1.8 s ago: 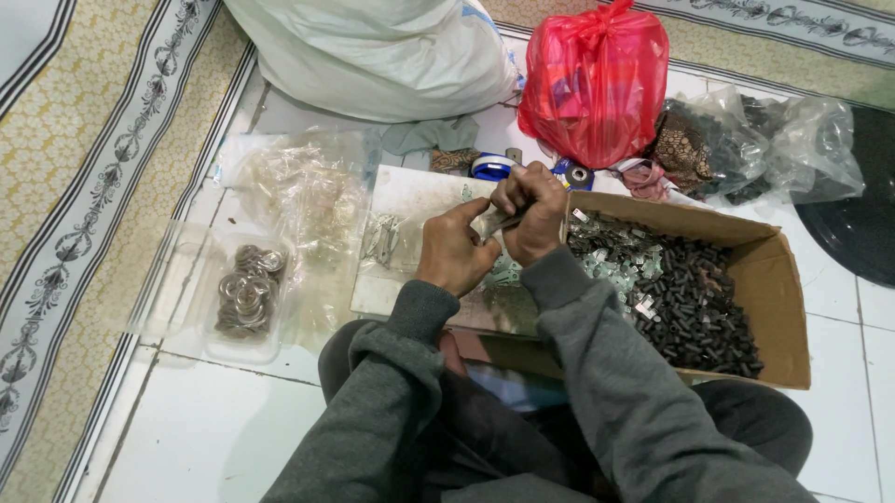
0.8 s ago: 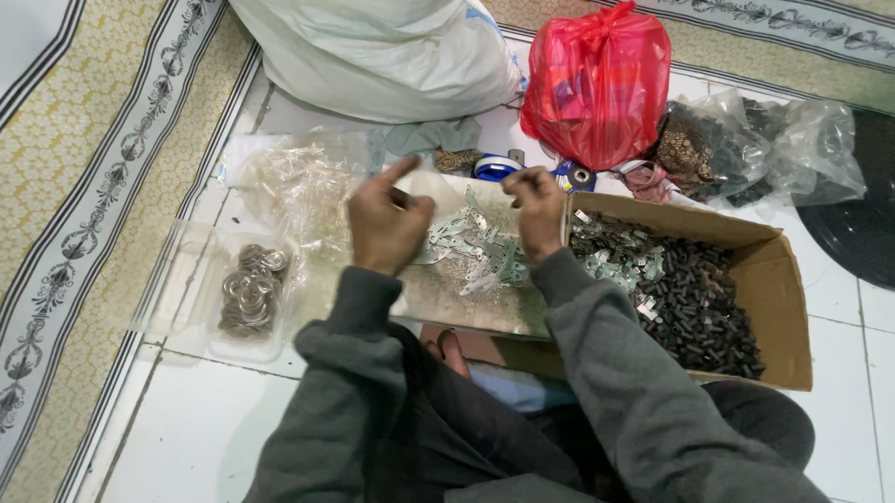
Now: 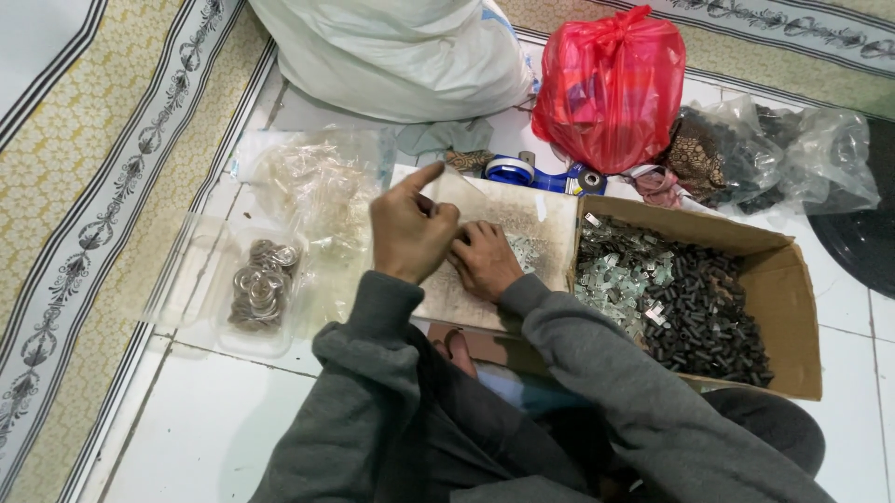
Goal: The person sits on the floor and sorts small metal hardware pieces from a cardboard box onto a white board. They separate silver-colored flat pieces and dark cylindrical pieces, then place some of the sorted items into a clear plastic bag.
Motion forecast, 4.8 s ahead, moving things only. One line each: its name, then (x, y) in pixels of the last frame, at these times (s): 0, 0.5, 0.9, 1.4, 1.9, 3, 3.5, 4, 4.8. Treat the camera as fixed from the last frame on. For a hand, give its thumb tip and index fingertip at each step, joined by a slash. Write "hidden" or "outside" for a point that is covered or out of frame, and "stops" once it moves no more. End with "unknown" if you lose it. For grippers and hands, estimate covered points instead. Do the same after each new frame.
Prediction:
small clear plastic bag: (445, 196) (409, 236) (410, 236) (414, 238) (417, 239) (414, 238) (404, 198) (441, 187) (424, 243)
handful of flat silver metal pieces: hidden hidden (511, 232) (568, 215) (533, 207) hidden hidden hidden hidden
left hand: (448, 211)/(448, 168) (477, 226)/(476, 183) (483, 230)/(478, 188) (489, 235)/(486, 192) (495, 237)/(492, 194) (492, 231)/(488, 188) (391, 178)/(382, 129) (443, 202)/(438, 154) (503, 240)/(502, 201)
right hand: (448, 257)/(455, 253) (464, 256)/(469, 260) (515, 196)/(506, 217) (608, 162)/(598, 179) (548, 158)/(543, 181) (580, 172)/(537, 169) (474, 291)/(484, 227) (476, 266)/(497, 254) (508, 229)/(514, 220)

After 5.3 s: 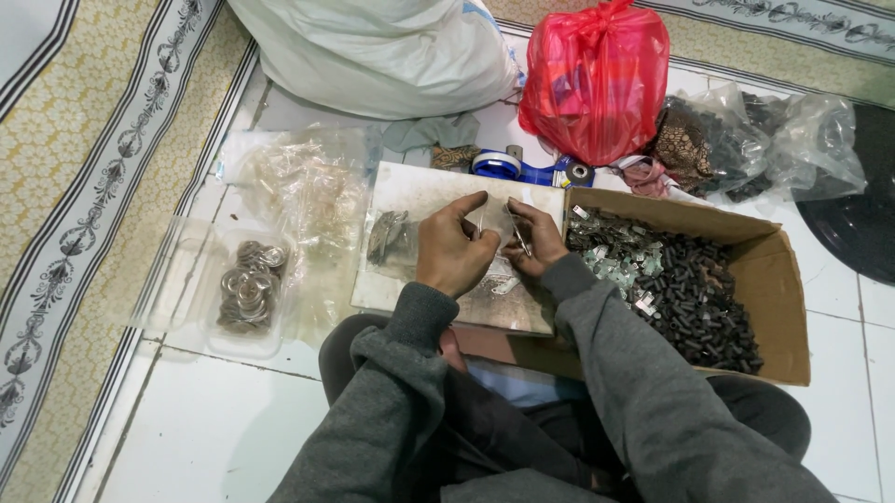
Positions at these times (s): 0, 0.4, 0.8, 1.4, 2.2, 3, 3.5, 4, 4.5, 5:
small clear plastic bag: (407, 236) (407, 239) (409, 240) (405, 241) (420, 191) (422, 174) (386, 228) (404, 235) (397, 235) (388, 235)
handful of flat silver metal pieces: (519, 232) (564, 201) (517, 208) (502, 225) hidden hidden hidden hidden hidden hidden
few flat silver metal pieces: hidden hidden hidden hidden (447, 256) (444, 250) (496, 227) (496, 187) (492, 203) hidden
left hand: (487, 237)/(486, 197) (491, 240)/(489, 198) (495, 241)/(490, 198) (486, 237)/(481, 195) (426, 199)/(422, 153) (421, 189)/(412, 145) (460, 212)/(460, 165) (485, 227)/(480, 180) (477, 225)/(472, 178) (449, 209)/(465, 180)
right hand: (509, 197)/(501, 209) (577, 156)/(571, 175) (518, 181)/(538, 140) (528, 198)/(516, 176) (491, 225)/(491, 210) (442, 268)/(442, 249) (487, 221)/(492, 207) (496, 193)/(508, 177) (493, 207)/(495, 202) (508, 188)/(503, 170)

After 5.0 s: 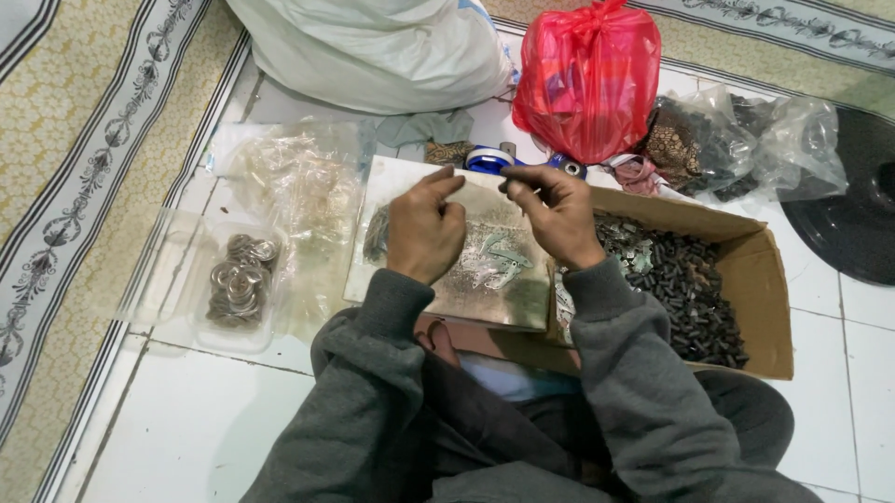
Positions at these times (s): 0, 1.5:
left hand: (446, 205)/(463, 177) (463, 224)/(461, 187)
right hand: (505, 185)/(501, 167) (495, 262)/(498, 250)

